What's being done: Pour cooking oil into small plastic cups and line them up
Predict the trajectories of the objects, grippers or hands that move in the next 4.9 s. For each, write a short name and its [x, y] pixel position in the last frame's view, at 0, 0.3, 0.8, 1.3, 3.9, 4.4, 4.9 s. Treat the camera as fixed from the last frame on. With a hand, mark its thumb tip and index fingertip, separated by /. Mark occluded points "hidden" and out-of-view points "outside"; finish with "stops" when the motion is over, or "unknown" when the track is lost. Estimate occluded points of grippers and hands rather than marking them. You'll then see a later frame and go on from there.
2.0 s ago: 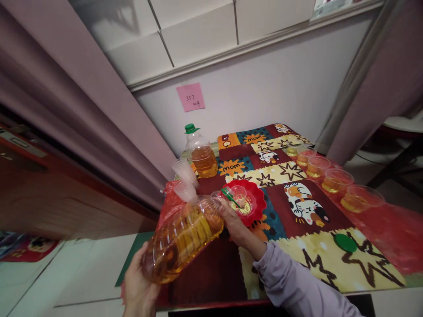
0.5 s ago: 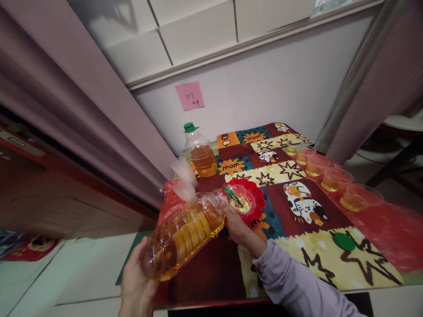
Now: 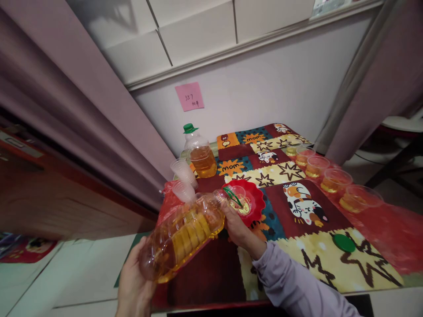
open oil bottle with green handle: [184, 236] [183, 237] [183, 237] [184, 235] [185, 234] [192, 231] [193, 236]
left hand: [152, 241]/[154, 236] [153, 240]/[156, 235] [154, 241]/[157, 233] [155, 239]/[157, 233] [160, 238]/[161, 231] [161, 239]/[162, 234] [157, 239]/[162, 232]

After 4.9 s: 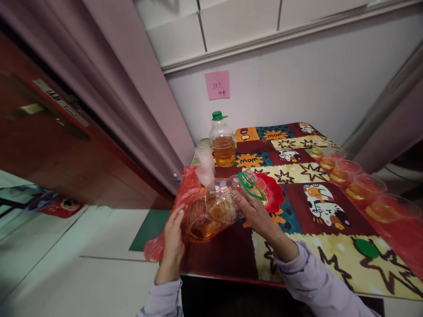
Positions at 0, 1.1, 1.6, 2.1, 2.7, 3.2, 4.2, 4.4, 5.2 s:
open oil bottle with green handle: [215, 211] [205, 213] [202, 210] [206, 208] [204, 210] [201, 209] [202, 219] [201, 218] [197, 215]
small clear plastic cup: [260, 188] [253, 188] [272, 179] [398, 196] outside [410, 231] [413, 239] stops
small clear plastic cup: hidden hidden hidden hidden hidden hidden [204, 176] [204, 177] [220, 150]
left hand: [182, 209]/[183, 205] [201, 229]/[188, 190] [200, 223]/[186, 187] [203, 224]/[188, 187] [202, 224]/[187, 187] [200, 226]/[185, 188] [196, 253]/[181, 198] unknown
right hand: [231, 196]/[223, 194] [251, 193]/[253, 175] [266, 184]/[272, 163] [375, 194]/[401, 177] [401, 217]/outside [399, 224]/outside [204, 178]/[202, 175] [203, 175]/[205, 177] [225, 152]/[227, 155]

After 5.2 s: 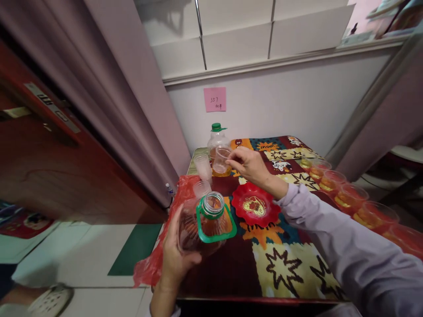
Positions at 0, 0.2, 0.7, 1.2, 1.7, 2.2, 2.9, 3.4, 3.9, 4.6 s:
open oil bottle with green handle: [202, 226] [200, 225] [206, 223] [217, 225] [230, 227] [217, 231] [210, 230] [205, 228] [208, 227] [211, 225]
small clear plastic cup: [221, 159] [247, 178] [253, 197] stops
left hand: [197, 260]/[183, 205] [197, 260]/[182, 206] [203, 254]/[184, 204] unknown
right hand: [227, 161]/[230, 165] [249, 178]/[253, 181] [259, 198]/[256, 195] [270, 236]/[251, 196] [235, 238]/[233, 197] [241, 225]/[237, 200] [243, 209]/[231, 193] [244, 203]/[232, 193] [248, 198]/[236, 192] [250, 194]/[237, 192]

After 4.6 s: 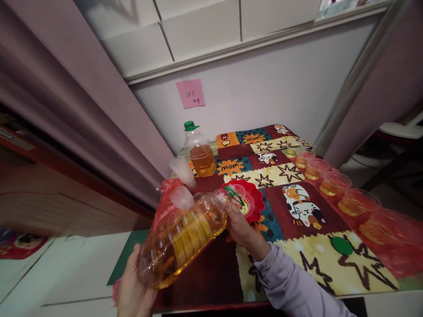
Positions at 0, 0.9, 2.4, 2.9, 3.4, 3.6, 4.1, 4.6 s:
left hand: [149, 247]/[156, 237] [147, 246]/[149, 239] [149, 242]/[154, 234] [150, 243]/[154, 234] [149, 241]/[154, 234] [147, 241]/[153, 234] [156, 244]/[158, 238] [159, 244]/[150, 228]

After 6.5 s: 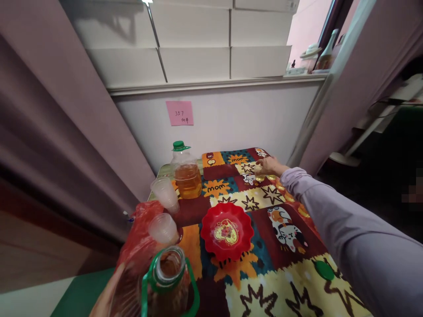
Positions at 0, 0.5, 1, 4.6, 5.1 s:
open oil bottle with green handle: hidden hidden [147, 314] [169, 295] [172, 302]
right hand: [256, 173]/[257, 164] [258, 174]/[261, 167] [240, 170]/[242, 163] [222, 286]/[222, 239] [182, 316]/[181, 252]

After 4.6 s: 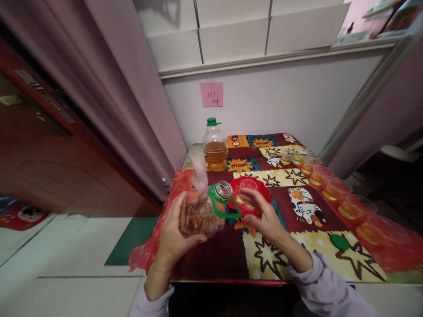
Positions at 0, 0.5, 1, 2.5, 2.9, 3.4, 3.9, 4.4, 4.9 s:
left hand: [203, 238]/[183, 195] [212, 244]/[188, 193] [168, 225]/[175, 221] [168, 218]/[168, 214] [170, 215]/[171, 210] [168, 215]/[173, 211] [169, 213]/[175, 208] [170, 212]/[176, 207] [172, 210]/[177, 206]
right hand: [241, 214]/[242, 190] [216, 215]/[213, 189] [225, 207]/[215, 193] [236, 192]/[227, 185] [237, 190]/[226, 187] [238, 190]/[226, 187] stops

